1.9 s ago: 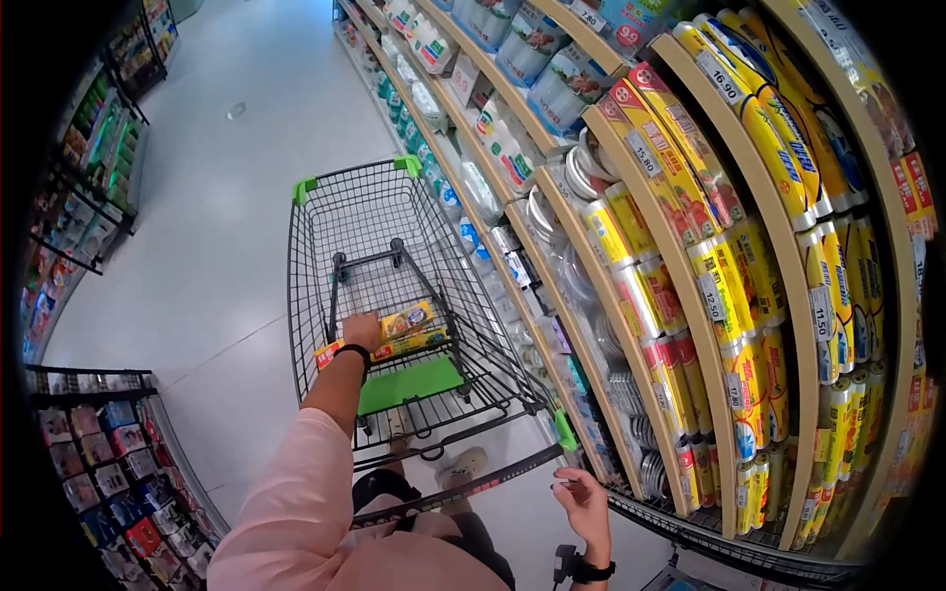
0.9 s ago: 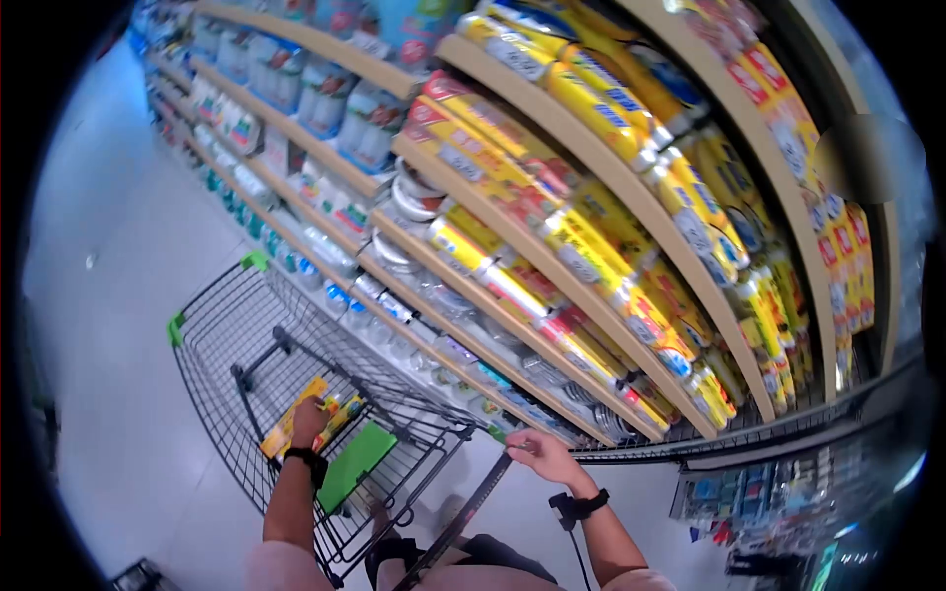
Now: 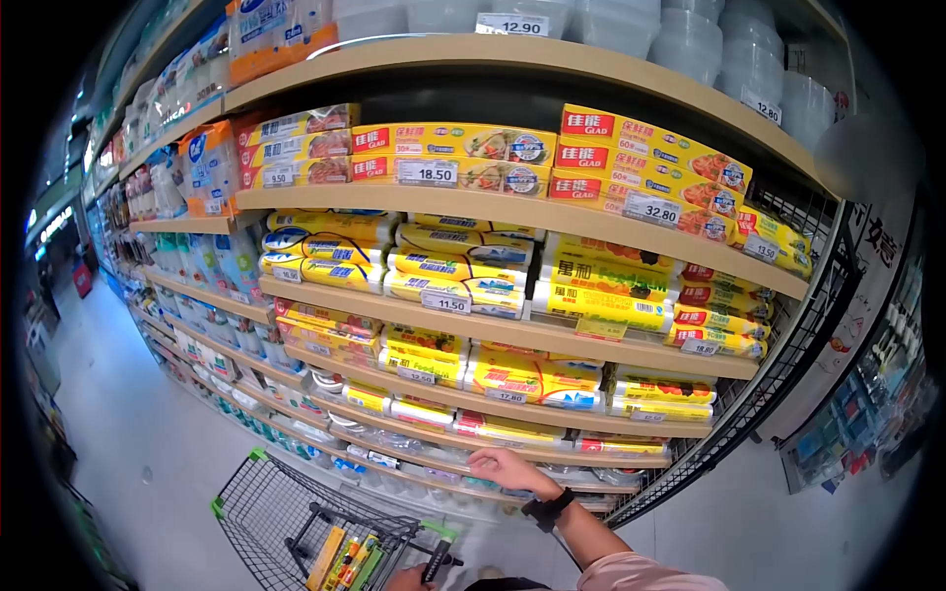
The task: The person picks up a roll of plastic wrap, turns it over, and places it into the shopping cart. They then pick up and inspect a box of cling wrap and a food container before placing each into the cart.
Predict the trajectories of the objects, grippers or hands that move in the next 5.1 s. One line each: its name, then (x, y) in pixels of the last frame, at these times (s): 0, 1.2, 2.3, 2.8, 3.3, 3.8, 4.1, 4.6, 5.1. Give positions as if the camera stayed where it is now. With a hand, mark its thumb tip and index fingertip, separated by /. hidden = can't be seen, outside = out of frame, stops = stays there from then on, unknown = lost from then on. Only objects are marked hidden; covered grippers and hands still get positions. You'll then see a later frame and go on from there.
black wire shopping cart with green trim: (322, 539) (262, 521) (218, 501) (208, 488) stops
yellow and red cling wrap box: (331, 315) (331, 315) (331, 315) (331, 315) (323, 313) (329, 315) (326, 323) (283, 384) (296, 377)
left hand: (426, 582)/(422, 572) (320, 536)/(314, 526) (257, 516)/(246, 501) (253, 481)/(247, 470) (245, 454)/(244, 447) (236, 447)/(239, 450) (241, 446)/(245, 445) (220, 380)/(228, 361) (218, 350)/(239, 359)
right hand: (473, 471)/(468, 463) (331, 510)/(325, 499) (350, 447)/(352, 443) (352, 386)/(352, 367) (334, 343)/(338, 315) (339, 339)/(342, 312) (338, 348)/(336, 321) (309, 405)/(303, 373) (303, 385)/(334, 370)

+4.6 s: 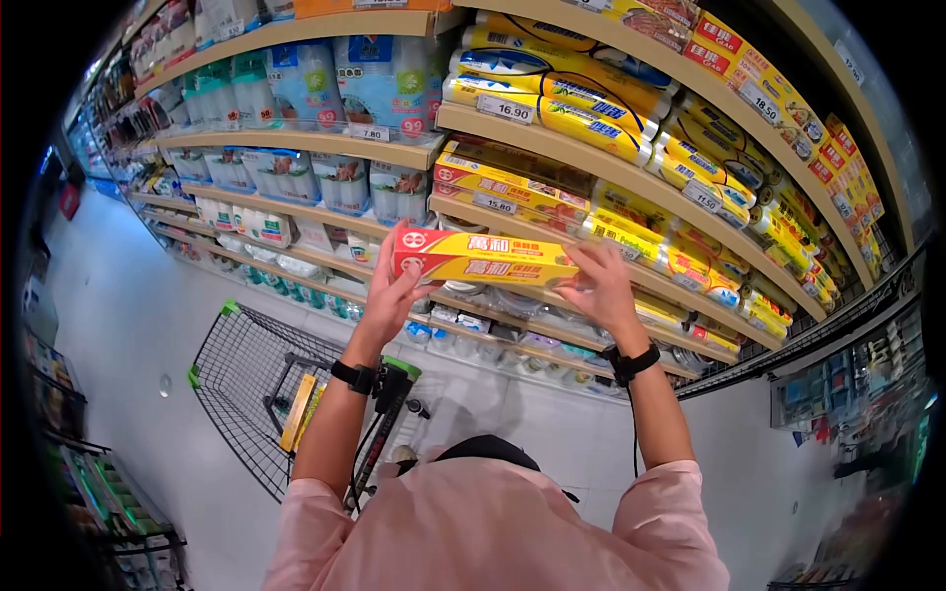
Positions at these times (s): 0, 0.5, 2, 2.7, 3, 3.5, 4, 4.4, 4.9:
yellow and red cling wrap box: (486, 256) (511, 247) (553, 256) (528, 240) (524, 247) (515, 262) (533, 267) (517, 298) (558, 264)
left hand: (416, 263)/(407, 228) (401, 212)/(431, 224) (505, 314)/(505, 225) (421, 242)/(412, 211) (423, 261)/(407, 216) (422, 278)/(399, 232) (453, 282)/(432, 250) (465, 276)/(449, 258) (512, 322)/(492, 274)
right hand: (564, 289)/(569, 249) (591, 269)/(600, 248) (639, 244)/(620, 230) (633, 258)/(645, 223) (623, 267)/(643, 224) (612, 289)/(636, 240) (604, 302)/(626, 234) (551, 343)/(545, 285) (588, 257)/(602, 226)

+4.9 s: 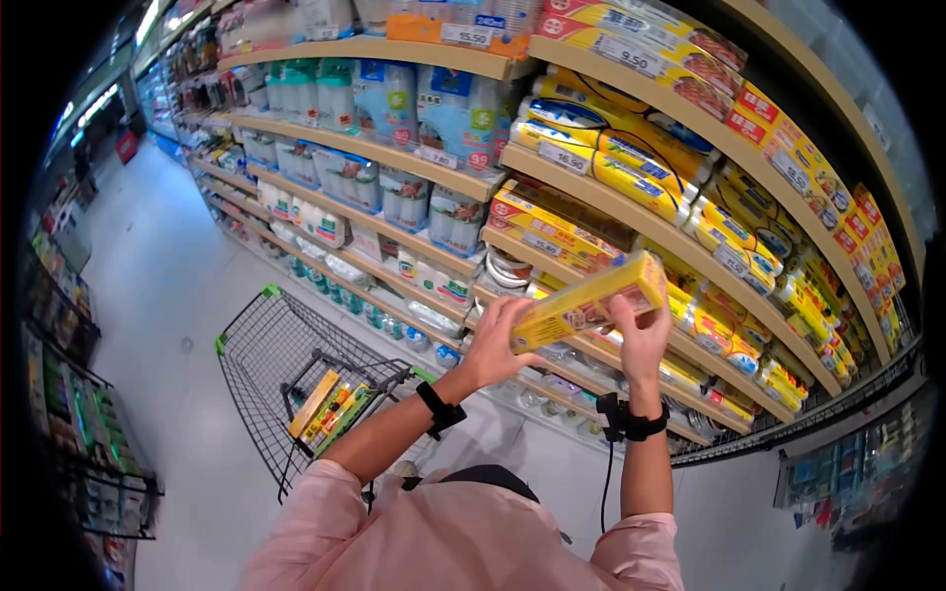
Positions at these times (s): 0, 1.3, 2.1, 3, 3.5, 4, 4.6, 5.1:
yellow and red cling wrap box: (588, 301) (319, 399) (329, 401) stops
left hand: (539, 350)/(529, 303) (300, 413)/(295, 415) (327, 388)/(325, 384) (422, 413)/(424, 390) (420, 414)/(423, 387) (418, 416)/(426, 382) (495, 327)/(491, 302) (505, 309)/(499, 302)
right hand: (615, 299)/(631, 274) (439, 411)/(442, 403) (439, 407)/(441, 401) (547, 399)/(546, 396) (552, 434)/(553, 432) (540, 432)/(540, 431) (566, 383)/(579, 364) (543, 285)/(537, 290)

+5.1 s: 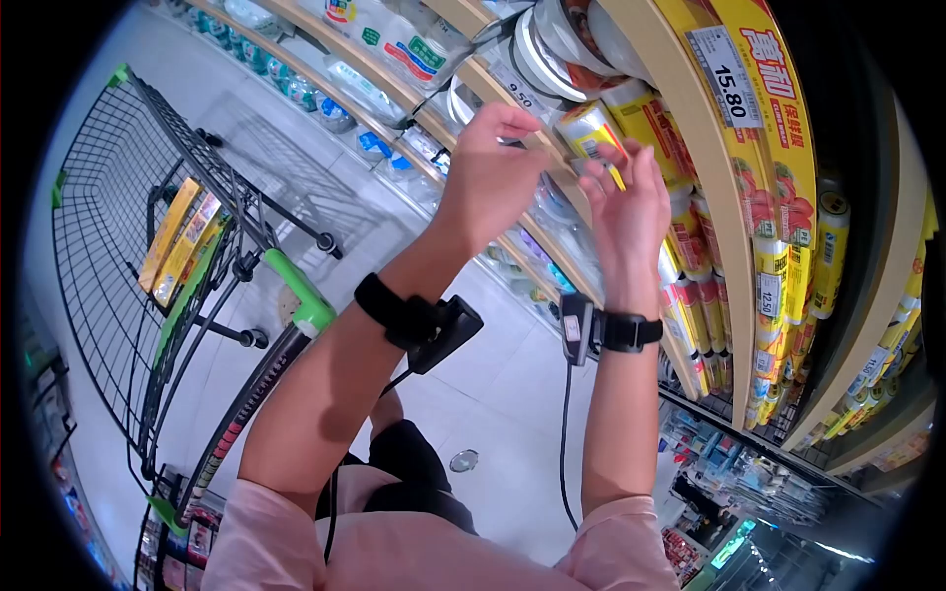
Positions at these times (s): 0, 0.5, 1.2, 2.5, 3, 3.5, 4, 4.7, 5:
round white food container pack with orange label: (591, 37) (607, 46) (589, 116) (897, 287) (898, 272) (863, 290) (858, 359) (393, 295) (263, 340)
left hand: (545, 155)/(530, 127) (604, 58)/(593, 19) (583, 73)/(551, 54) unknown
right hand: (653, 149)/(622, 142) (654, 74)/(629, 69) (617, 184)/(597, 153) unknown

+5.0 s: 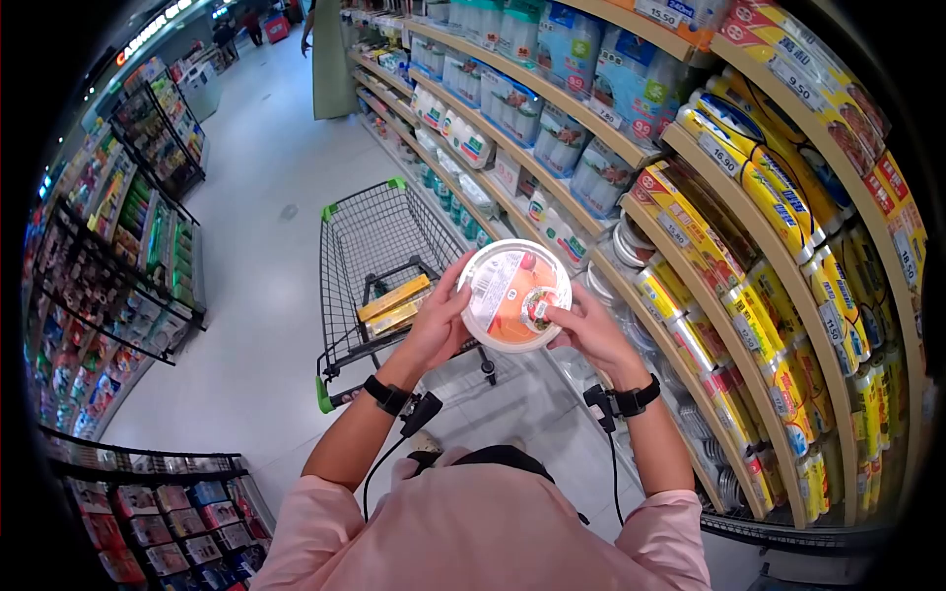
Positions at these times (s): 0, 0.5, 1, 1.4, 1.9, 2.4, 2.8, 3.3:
black wire shopping cart with green trim: (390, 284) (391, 291) (391, 288) (395, 283) (390, 287) (391, 293) (391, 304) (367, 329)
round white food container pack with orange label: (514, 295) (493, 290) (428, 267) (424, 304) (386, 285) stops
left hand: (469, 286)/(477, 257) (373, 378)/(371, 364) (380, 390)/(368, 385) (387, 388)/(369, 377) (390, 385)/(373, 380) (394, 390)/(376, 392) (403, 399)/(384, 401) (412, 418)/(394, 430)
right hand: (551, 305)/(546, 291) (487, 287)/(487, 292) (422, 250)/(424, 255) (418, 282)/(418, 282) (392, 285)/(396, 288) (410, 273)/(405, 268) (491, 350)/(488, 337) (476, 338)/(480, 330)

